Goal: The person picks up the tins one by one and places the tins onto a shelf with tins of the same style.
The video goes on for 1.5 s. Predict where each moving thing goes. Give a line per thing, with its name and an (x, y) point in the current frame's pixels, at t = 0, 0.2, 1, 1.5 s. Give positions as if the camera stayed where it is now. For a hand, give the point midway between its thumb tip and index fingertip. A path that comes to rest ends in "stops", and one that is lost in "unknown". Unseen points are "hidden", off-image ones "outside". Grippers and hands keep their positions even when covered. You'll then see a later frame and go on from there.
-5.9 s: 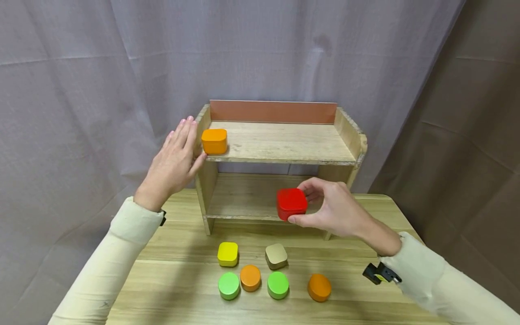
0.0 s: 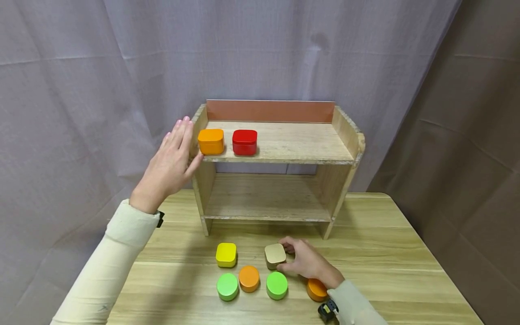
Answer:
gold square tin: (275, 256) (277, 254) (284, 234) (286, 211)
right hand: (286, 255) (287, 253) (293, 235) (297, 214)

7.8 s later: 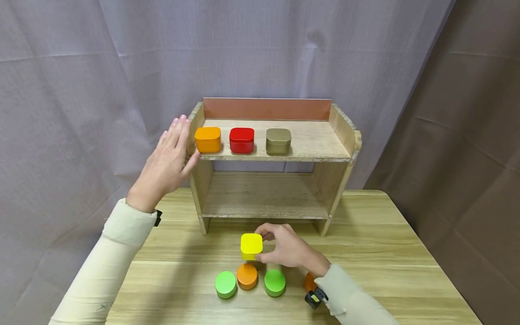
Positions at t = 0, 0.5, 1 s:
yellow square tin: (251, 246) (280, 232) (308, 203)
right hand: (264, 247) (292, 232) (319, 204)

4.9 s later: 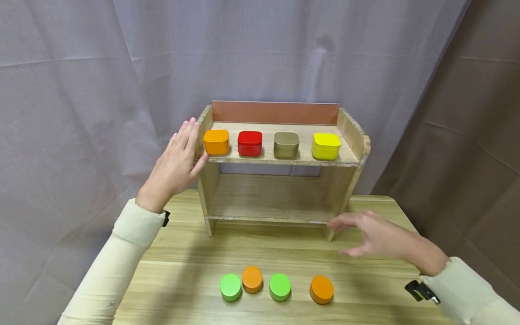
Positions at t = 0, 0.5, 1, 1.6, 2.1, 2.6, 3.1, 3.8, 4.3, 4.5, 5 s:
orange round tin: (322, 289) (322, 289) (322, 290) (314, 285) (283, 266) (252, 245) (233, 224) (221, 205) stops
right hand: (341, 240) (335, 277) (330, 287) (320, 284) (292, 266) (262, 245) (244, 224) (231, 207) (231, 206) (233, 204) (258, 214)

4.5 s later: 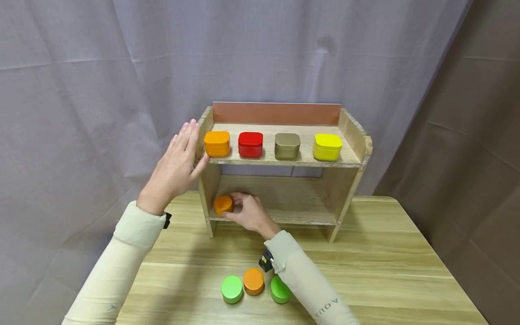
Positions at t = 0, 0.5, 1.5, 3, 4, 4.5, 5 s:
green round tin: (280, 290) (280, 290) (280, 290) (272, 265) (251, 222) (251, 208) (250, 208)
right hand: (234, 205) (259, 216) (296, 276) (281, 265) (261, 222) (259, 209) (258, 206)

